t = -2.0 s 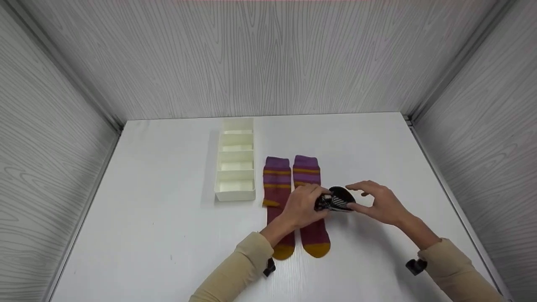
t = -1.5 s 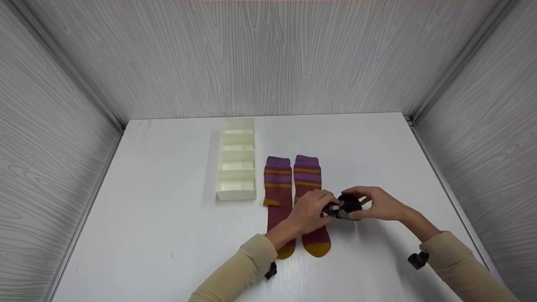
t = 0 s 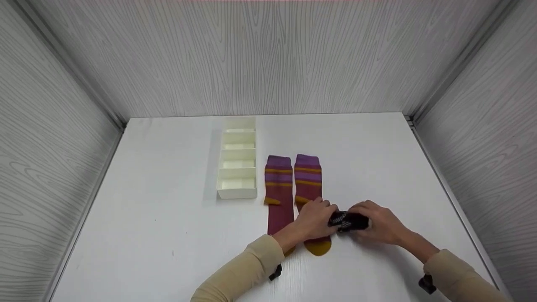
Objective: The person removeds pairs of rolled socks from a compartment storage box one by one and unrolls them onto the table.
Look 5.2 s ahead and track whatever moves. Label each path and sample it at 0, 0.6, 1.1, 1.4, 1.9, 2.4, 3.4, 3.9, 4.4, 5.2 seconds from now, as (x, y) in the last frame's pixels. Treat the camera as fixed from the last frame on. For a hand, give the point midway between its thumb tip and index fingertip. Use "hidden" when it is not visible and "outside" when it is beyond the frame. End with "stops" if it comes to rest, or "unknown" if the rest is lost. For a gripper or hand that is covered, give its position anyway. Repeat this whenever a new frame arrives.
black and white striped sock: (349, 221) (350, 221) (349, 220) (349, 219) (345, 213) stops
left hand: (332, 215) (331, 209) (331, 203) (331, 200) (329, 193) (331, 196) (332, 185) stops
right hand: (347, 218) (353, 230) (352, 217) (349, 209) (346, 203) (345, 197) (350, 193) stops

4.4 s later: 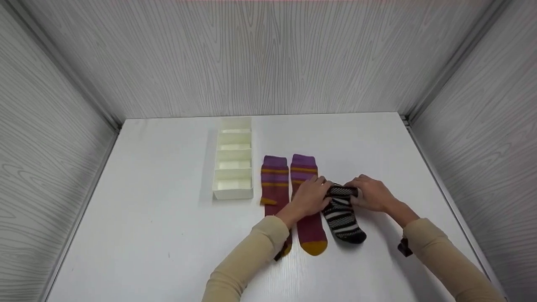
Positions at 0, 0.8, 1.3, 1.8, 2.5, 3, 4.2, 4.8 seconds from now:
left hand: (327, 187) (329, 184) (330, 182) (328, 182) (330, 175) (331, 173) (332, 205) (332, 209)
right hand: (345, 189) (346, 189) (343, 189) (342, 182) (342, 178) (343, 180) (344, 162) (343, 166)

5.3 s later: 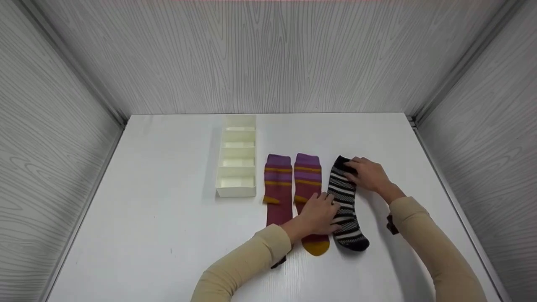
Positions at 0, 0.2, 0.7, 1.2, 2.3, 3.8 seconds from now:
black and white striped sock: (346, 204) (345, 203) (343, 202) (341, 203) (347, 202) (376, 202)
left hand: (335, 212) (335, 213) (340, 219) (350, 237) (360, 236) (383, 241)
right hand: (341, 165) (337, 164) (333, 164) (335, 163) (346, 159) (373, 154)

